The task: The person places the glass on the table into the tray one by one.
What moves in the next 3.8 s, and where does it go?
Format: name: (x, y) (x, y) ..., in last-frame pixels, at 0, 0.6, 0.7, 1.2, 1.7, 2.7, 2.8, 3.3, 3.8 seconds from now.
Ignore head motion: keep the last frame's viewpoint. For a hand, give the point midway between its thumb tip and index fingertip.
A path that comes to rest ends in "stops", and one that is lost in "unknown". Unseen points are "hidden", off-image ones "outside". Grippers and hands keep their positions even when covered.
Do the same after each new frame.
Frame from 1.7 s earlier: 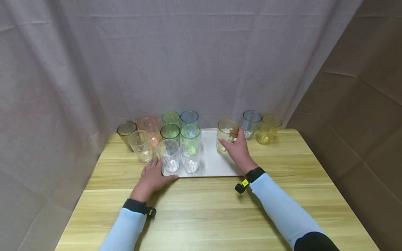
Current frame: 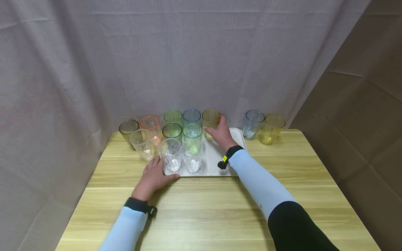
yellow glass: (271, 130) (271, 130) (271, 130) (271, 130) (271, 129) (243, 136) (236, 137) (217, 137) (213, 139)
right hand: (219, 121) (242, 136) (249, 138) (284, 133) (281, 126) (252, 132) (244, 132) (224, 132) (221, 134)

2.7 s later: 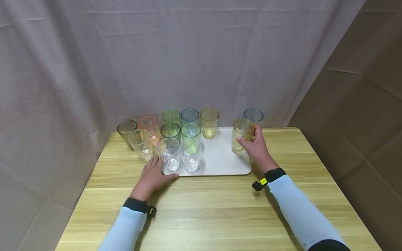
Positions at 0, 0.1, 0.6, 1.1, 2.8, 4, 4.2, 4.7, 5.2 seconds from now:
yellow glass: (242, 135) (235, 136) (215, 136) (212, 139) (211, 135) stops
blue glass: (253, 119) (253, 119) (253, 119) (253, 119) (251, 123) (240, 152) (230, 154) (214, 155) (213, 155)
right hand: (250, 131) (243, 131) (223, 131) (219, 133) (261, 116) (248, 146) (238, 147) (221, 149) (220, 149)

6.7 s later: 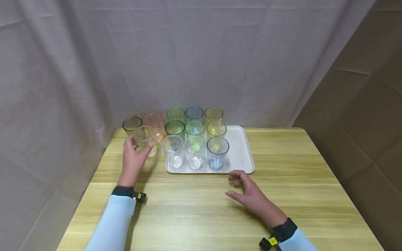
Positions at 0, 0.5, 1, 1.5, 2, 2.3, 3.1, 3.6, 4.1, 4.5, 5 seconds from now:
clear glass: (146, 142) (145, 145) (163, 173) (208, 184) (214, 185) (229, 181) (244, 138) (236, 123) stops
left hand: (151, 139) (150, 142) (168, 169) (211, 182) (217, 183) (203, 176) (192, 177) stops
right hand: (234, 182) (235, 182) (231, 182) (221, 185) (222, 184) (236, 181) (252, 135) (244, 121) (241, 121) (242, 121) (251, 139)

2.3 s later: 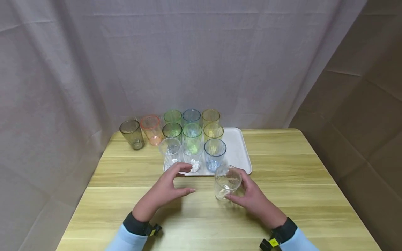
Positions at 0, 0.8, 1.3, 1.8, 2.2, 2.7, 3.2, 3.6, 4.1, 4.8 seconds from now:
clear glass: (226, 183) (241, 139) (232, 124) stops
left hand: (200, 178) (190, 179) (191, 180) (189, 180) (189, 180) (188, 178) (186, 179) (182, 176) (136, 137) (136, 133)
right hand: (234, 182) (249, 137) (240, 123) (238, 122) (239, 122) (248, 141) (244, 171) (242, 177) (242, 179) (245, 179)

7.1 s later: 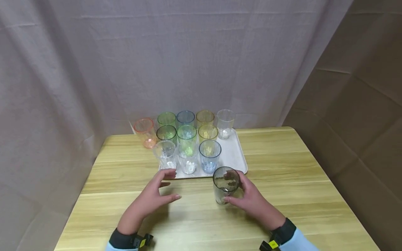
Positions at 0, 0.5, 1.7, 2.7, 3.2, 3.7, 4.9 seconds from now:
smoky gray glass: (225, 185) (235, 166) (227, 139) stops
pink-orange glass: (146, 132) (146, 132) (146, 132) (146, 132) (146, 132) (146, 132) (140, 151)
left hand: (186, 183) (179, 182) (177, 184) (174, 183) (174, 183) (146, 145) (142, 147)
right hand: (231, 184) (241, 163) (234, 137) (246, 171) (242, 180) (240, 181) (244, 184)

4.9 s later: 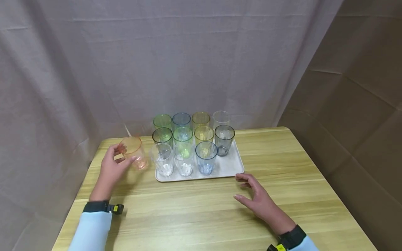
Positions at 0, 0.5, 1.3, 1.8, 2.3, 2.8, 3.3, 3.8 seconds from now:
pink-orange glass: (135, 153) (142, 179) (211, 194) (215, 192) (233, 182) (230, 156) (228, 157) hidden
left hand: (138, 150) (146, 177) (214, 193) (203, 189) (180, 188) stops
right hand: (241, 185) (240, 184) (219, 193) (222, 191) (240, 179) (238, 153) (236, 154) unknown

